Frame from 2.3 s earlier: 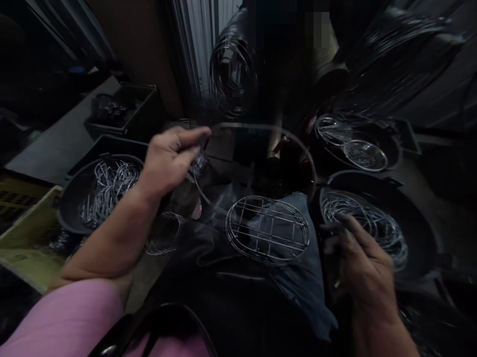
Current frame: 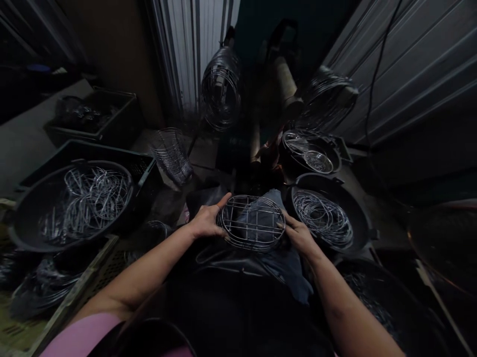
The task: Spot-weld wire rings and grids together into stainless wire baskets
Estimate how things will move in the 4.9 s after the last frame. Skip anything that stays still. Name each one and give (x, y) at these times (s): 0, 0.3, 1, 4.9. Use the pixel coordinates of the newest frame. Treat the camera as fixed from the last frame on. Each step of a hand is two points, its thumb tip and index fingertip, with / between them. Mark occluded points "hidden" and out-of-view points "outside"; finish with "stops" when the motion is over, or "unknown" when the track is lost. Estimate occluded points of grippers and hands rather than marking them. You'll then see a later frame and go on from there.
left hand: (228, 238)/(229, 194) (212, 220)/(204, 188) (239, 194)/(239, 182) unknown
right hand: (277, 223)/(273, 212) (299, 178)/(300, 169) unknown

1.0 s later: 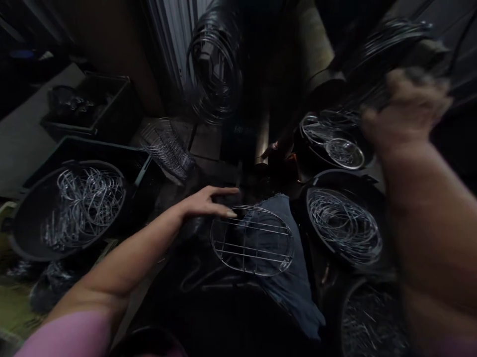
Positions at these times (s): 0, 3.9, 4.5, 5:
oval wire grid basket: (251, 241) hidden hidden (271, 190)
handful of short wire pieces: hidden (361, 332) (335, 232) hidden

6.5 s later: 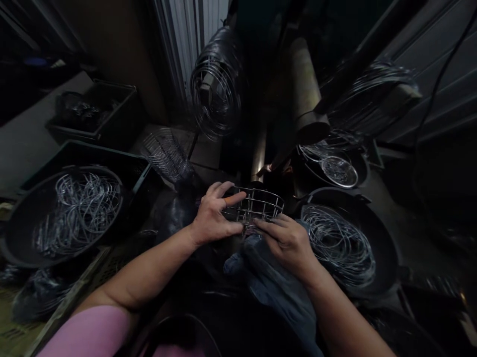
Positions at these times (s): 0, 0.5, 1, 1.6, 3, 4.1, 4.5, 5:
oval wire grid basket: (253, 210) (259, 189) (263, 183) (260, 173) (253, 175) (250, 215) (251, 220) (264, 209)
left hand: (241, 225)/(245, 195) (249, 199)/(249, 171) (251, 191)/(250, 164) (258, 175)/(250, 148) (213, 280)/(209, 267) (233, 229)/(233, 186) (235, 232)/(235, 193) (248, 222)/(246, 184)
right hand: (263, 227)/(253, 223) (267, 198)/(259, 197) (267, 188)/(260, 187) (280, 196)/(280, 184) (259, 297)/(244, 306) (245, 237)/(238, 237) (256, 240)/(245, 226) (268, 228)/(256, 214)

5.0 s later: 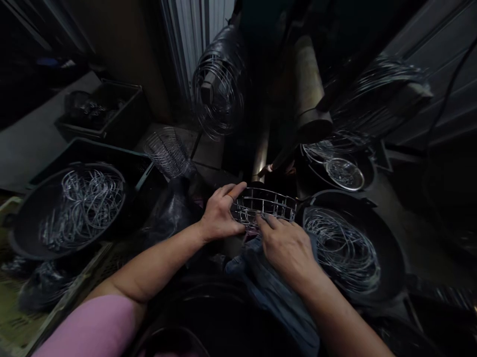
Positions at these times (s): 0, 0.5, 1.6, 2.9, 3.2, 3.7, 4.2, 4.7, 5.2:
oval wire grid basket: (265, 210) (270, 198) (272, 181) (253, 212) (257, 205) (261, 198) (265, 190) (264, 181) (263, 174)
left hand: (248, 222)/(246, 184) (249, 209)/(250, 170) (254, 186)/(251, 151) (239, 225)/(241, 185) (245, 218)/(246, 179) (248, 211)/(248, 172) (251, 198)/(250, 161) (254, 188)/(251, 152) (256, 184)/(244, 145)
right hand: (267, 229)/(256, 214) (269, 209)/(259, 205) (278, 179)/(270, 170) (259, 233)/(248, 215) (264, 222)/(251, 213) (269, 213)/(257, 208) (269, 195)/(261, 192) (268, 183)/(262, 179) (277, 210)/(275, 198)

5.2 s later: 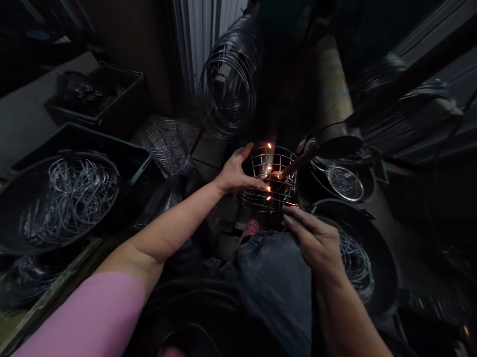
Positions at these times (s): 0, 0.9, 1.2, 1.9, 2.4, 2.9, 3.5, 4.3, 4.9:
oval wire grid basket: (268, 178) (255, 225) (264, 214) (274, 196) (273, 190) (268, 176) (255, 195) (272, 209) (277, 199)
left hand: (262, 190)/(252, 147) (244, 241)/(248, 193) (250, 227)/(256, 183) (260, 205)/(266, 163) (260, 198)/(266, 158) (262, 182)/(263, 145) (235, 206)/(231, 166) (252, 222)/(256, 181) (257, 202)/(261, 163)
right hand: (285, 220)/(283, 207) (253, 240)/(245, 233) (267, 231)/(255, 223) (276, 207)/(267, 203) (276, 196)/(268, 193) (294, 200)/(291, 182) (252, 251)/(244, 237) (273, 224)/(261, 218) (278, 200)/(268, 196)

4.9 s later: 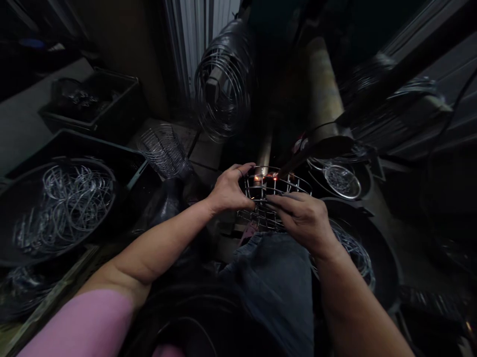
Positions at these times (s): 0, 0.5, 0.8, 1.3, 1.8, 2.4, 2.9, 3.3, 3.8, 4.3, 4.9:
oval wire grid basket: (273, 200) (274, 185) (271, 179) (254, 201) (248, 225) (252, 231) (262, 241) (259, 225) (265, 203) (267, 199) (264, 182)
left hand: (254, 204)/(256, 165) (257, 189)/(256, 152) (255, 195)/(241, 151) (243, 217)/(240, 170) (241, 243)/(244, 193) (248, 245)/(247, 197) (258, 254)/(261, 207) (252, 240)/(252, 193) (256, 215)/(259, 171) (260, 204)/(261, 164) (266, 186)/(258, 148)
right hand: (274, 201)/(264, 198) (290, 190)/(284, 179) (279, 222)/(274, 203) (257, 266)/(242, 243) (261, 283)/(248, 265) (301, 304)/(297, 291) (283, 300)/(274, 282) (263, 246)/(253, 235) (272, 216)/(261, 212) (275, 202)/(266, 199) (289, 226)/(282, 205)

